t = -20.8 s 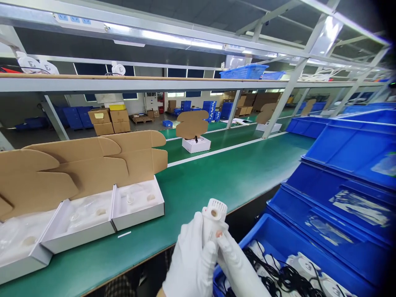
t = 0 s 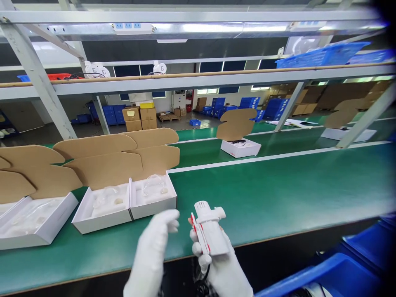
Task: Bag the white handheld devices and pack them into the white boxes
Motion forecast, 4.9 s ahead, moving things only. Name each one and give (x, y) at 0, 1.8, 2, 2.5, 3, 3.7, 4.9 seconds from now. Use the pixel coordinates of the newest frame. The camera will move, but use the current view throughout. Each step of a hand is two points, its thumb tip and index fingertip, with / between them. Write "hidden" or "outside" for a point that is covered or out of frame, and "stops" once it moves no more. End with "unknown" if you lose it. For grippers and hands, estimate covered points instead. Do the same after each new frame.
white handheld device with black cord: (209, 229) hidden (183, 217) (186, 211) (189, 206) (170, 211) (156, 187)
clear plastic bag: (152, 188) (175, 200) (177, 202) (182, 204) (189, 208) (179, 215) (156, 187)
left hand: (162, 227)/(172, 216) (164, 228)/(169, 229) (160, 223)/(163, 223) (177, 228)/(181, 234) (179, 232)/(184, 230) (179, 212)/(180, 202) (142, 191)/(147, 199)

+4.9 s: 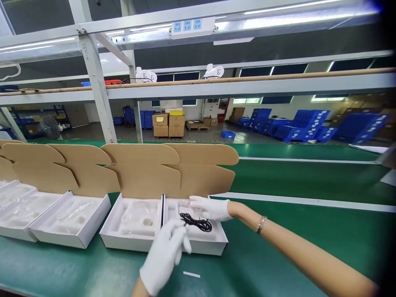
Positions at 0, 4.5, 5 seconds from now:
right hand: (203, 218)/(190, 209) outside outside

